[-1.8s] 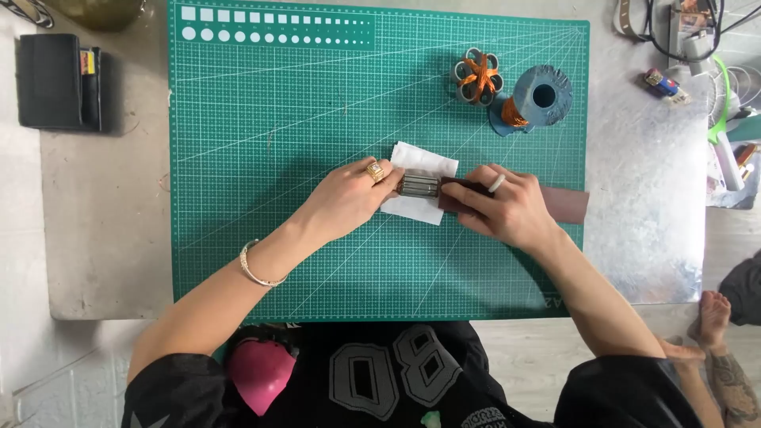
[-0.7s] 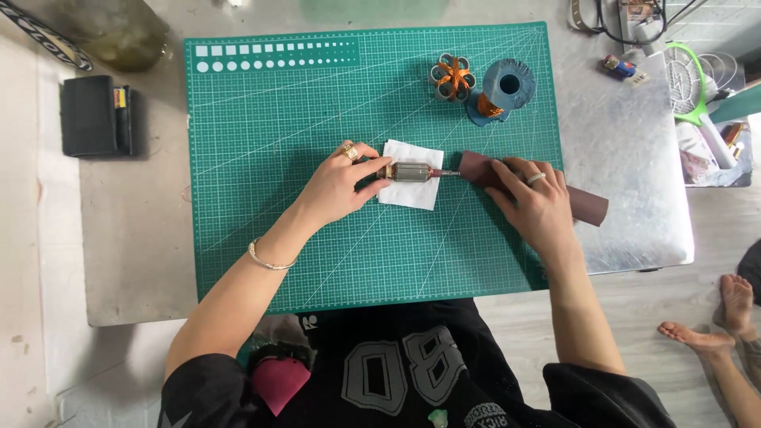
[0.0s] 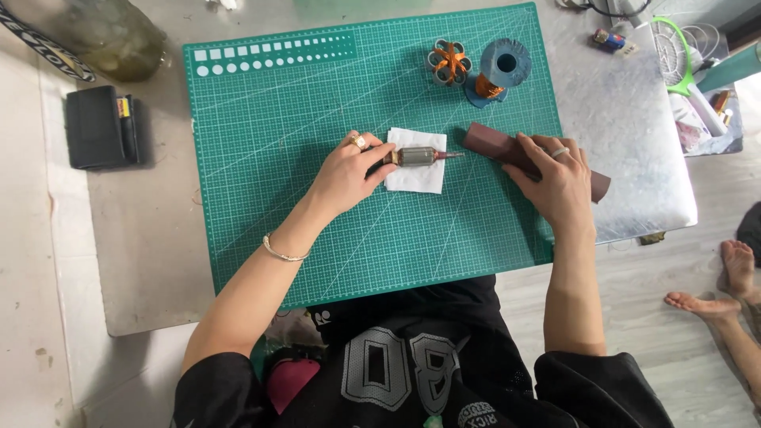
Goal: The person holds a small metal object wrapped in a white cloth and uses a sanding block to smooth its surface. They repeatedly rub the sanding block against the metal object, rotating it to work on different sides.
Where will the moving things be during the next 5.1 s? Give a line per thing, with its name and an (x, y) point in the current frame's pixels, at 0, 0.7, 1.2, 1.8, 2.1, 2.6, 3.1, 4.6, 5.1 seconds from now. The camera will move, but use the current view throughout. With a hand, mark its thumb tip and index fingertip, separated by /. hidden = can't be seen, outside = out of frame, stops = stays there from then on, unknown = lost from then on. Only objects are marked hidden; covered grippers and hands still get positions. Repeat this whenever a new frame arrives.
long reddish-brown sandpaper strip: (535, 162) (531, 161) (499, 176) (522, 180) (531, 142) (479, 160) (445, 167) (443, 176) (443, 174)
left hand: (394, 166)/(393, 150) (395, 161)/(390, 154) (397, 172)/(391, 160) (395, 177)/(388, 163) (397, 178)/(390, 162) (398, 178)/(396, 161) (407, 178)/(402, 156) stops
right hand: (510, 166)/(521, 136) (523, 159)/(525, 155) (485, 179)/(495, 140) (491, 165)/(512, 167) (511, 123)/(509, 129) (464, 153)/(467, 162) (437, 159)/(453, 172) (432, 163)/(450, 180) (428, 162)/(449, 176)

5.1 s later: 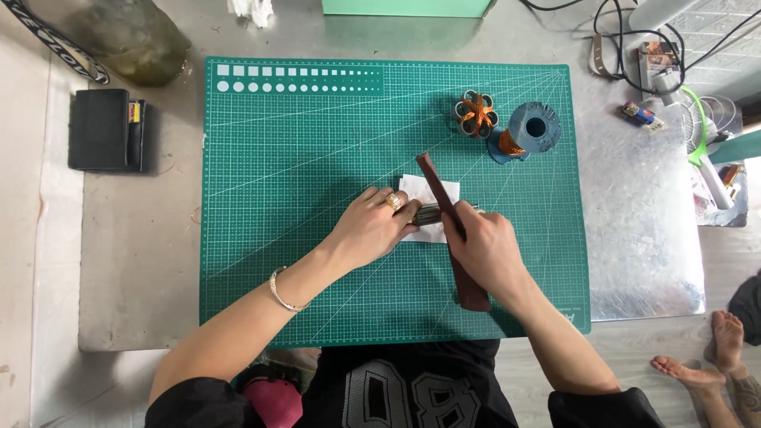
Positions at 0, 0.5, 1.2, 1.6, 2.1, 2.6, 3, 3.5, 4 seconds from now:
right hand: (444, 217)/(462, 235) (449, 213)/(469, 233) (453, 209)/(471, 230) (446, 215)/(464, 227) (451, 210)/(466, 222) (448, 213)/(457, 219) stops

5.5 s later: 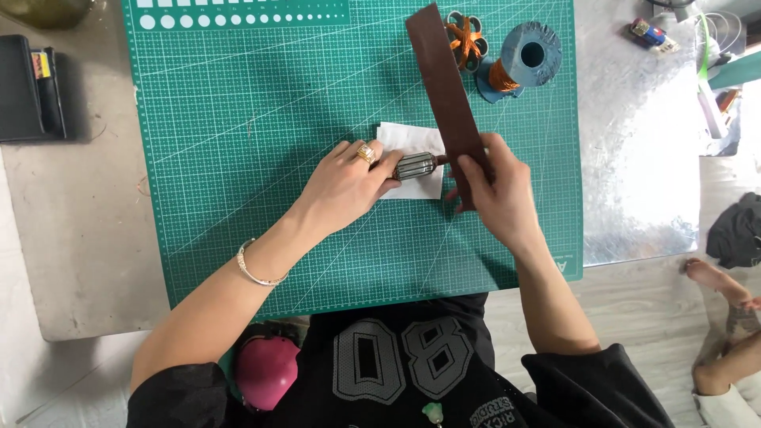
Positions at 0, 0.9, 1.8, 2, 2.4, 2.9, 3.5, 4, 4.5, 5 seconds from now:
long reddish-brown sandpaper strip: (449, 107) (424, 104) (422, 106) (424, 102) (431, 107) (431, 110) (431, 111) (435, 108) (438, 109) (427, 111)
left hand: (399, 179)/(398, 155) (404, 179)/(390, 164) (403, 181)/(391, 165) (404, 180)/(389, 168) (405, 185)/(388, 170) (403, 186)/(395, 163) (406, 185)/(391, 169) stops
right hand: (457, 160)/(457, 146) (433, 166)/(446, 186) (430, 167)/(444, 189) (432, 165)/(446, 187) (437, 165)/(452, 187) (438, 168)/(453, 191) (437, 168)/(448, 191) (440, 167)/(454, 189) (443, 166)/(455, 191) (432, 169)/(446, 191)

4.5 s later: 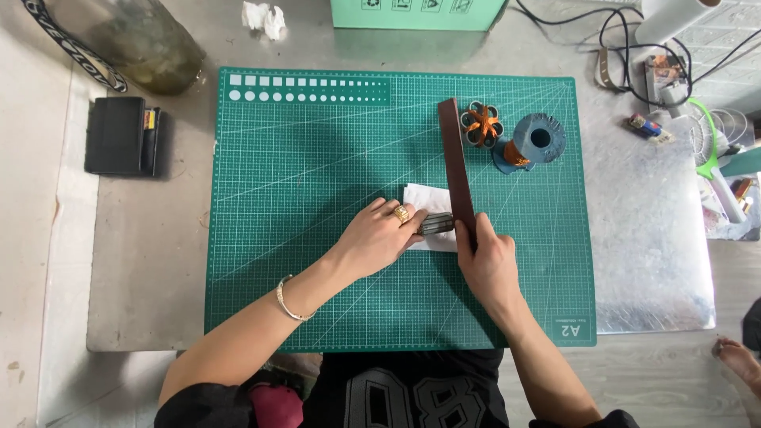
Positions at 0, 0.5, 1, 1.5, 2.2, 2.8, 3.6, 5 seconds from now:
long reddish-brown sandpaper strip: (458, 176) (449, 177) (474, 166) (445, 176) (446, 174) (449, 172) (443, 180) (452, 175)
right hand: (461, 224)/(471, 247) (451, 226)/(463, 246) (472, 218)/(478, 238) (450, 226)/(460, 246) (451, 223)/(462, 243) (454, 222)/(463, 242) (452, 226)/(458, 238) (459, 224)/(465, 239)

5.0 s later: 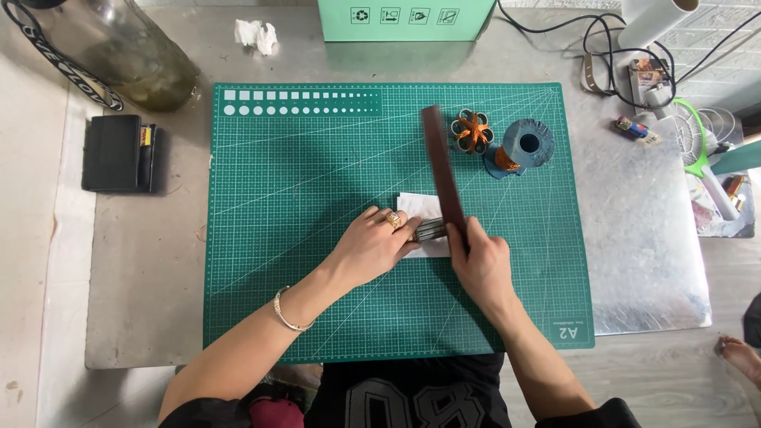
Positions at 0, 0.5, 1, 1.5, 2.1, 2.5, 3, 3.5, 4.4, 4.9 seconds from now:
long reddish-brown sandpaper strip: (445, 181) (446, 181) (433, 188) (431, 188) (429, 189) (434, 188) (423, 193) (436, 188) (440, 180) (432, 182)
left hand: (421, 243)/(416, 222) (420, 243)/(417, 221) (420, 243)/(416, 222) (418, 243)/(413, 223) (419, 245)/(412, 225) (419, 245)/(415, 223) (418, 244)/(413, 224) (417, 245)/(414, 223) (419, 244)/(411, 228) (419, 243)/(401, 238)

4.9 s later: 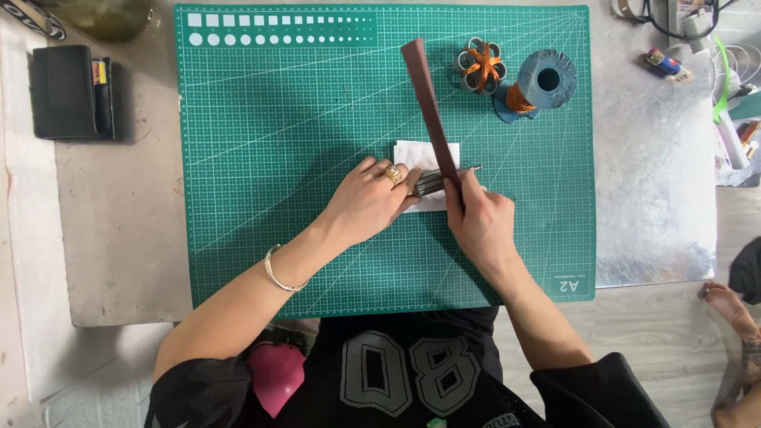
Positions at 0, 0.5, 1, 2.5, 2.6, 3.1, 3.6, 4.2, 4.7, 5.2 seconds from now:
long reddish-brown sandpaper strip: (435, 127) (427, 128) (435, 125) (437, 124) (445, 120) (436, 123) (538, 118) (524, 139) (441, 117) (431, 116)
left hand: (420, 197)/(400, 192) (420, 195)/(404, 188) (421, 196)/(402, 188) (420, 195)/(401, 189) (419, 197)/(401, 189) (419, 197)/(402, 189) (419, 195)/(415, 173) (420, 193)/(419, 167) (422, 193)/(413, 166) (418, 191)/(409, 169)
right hand: (447, 182)/(458, 198) (443, 182)/(454, 197) (449, 180)/(459, 195) (446, 178)/(457, 197) (453, 175)/(464, 194) (449, 179)/(458, 196) (526, 161)/(519, 181) (515, 190)/(512, 200) (467, 169)/(476, 178) (454, 169)/(471, 185)

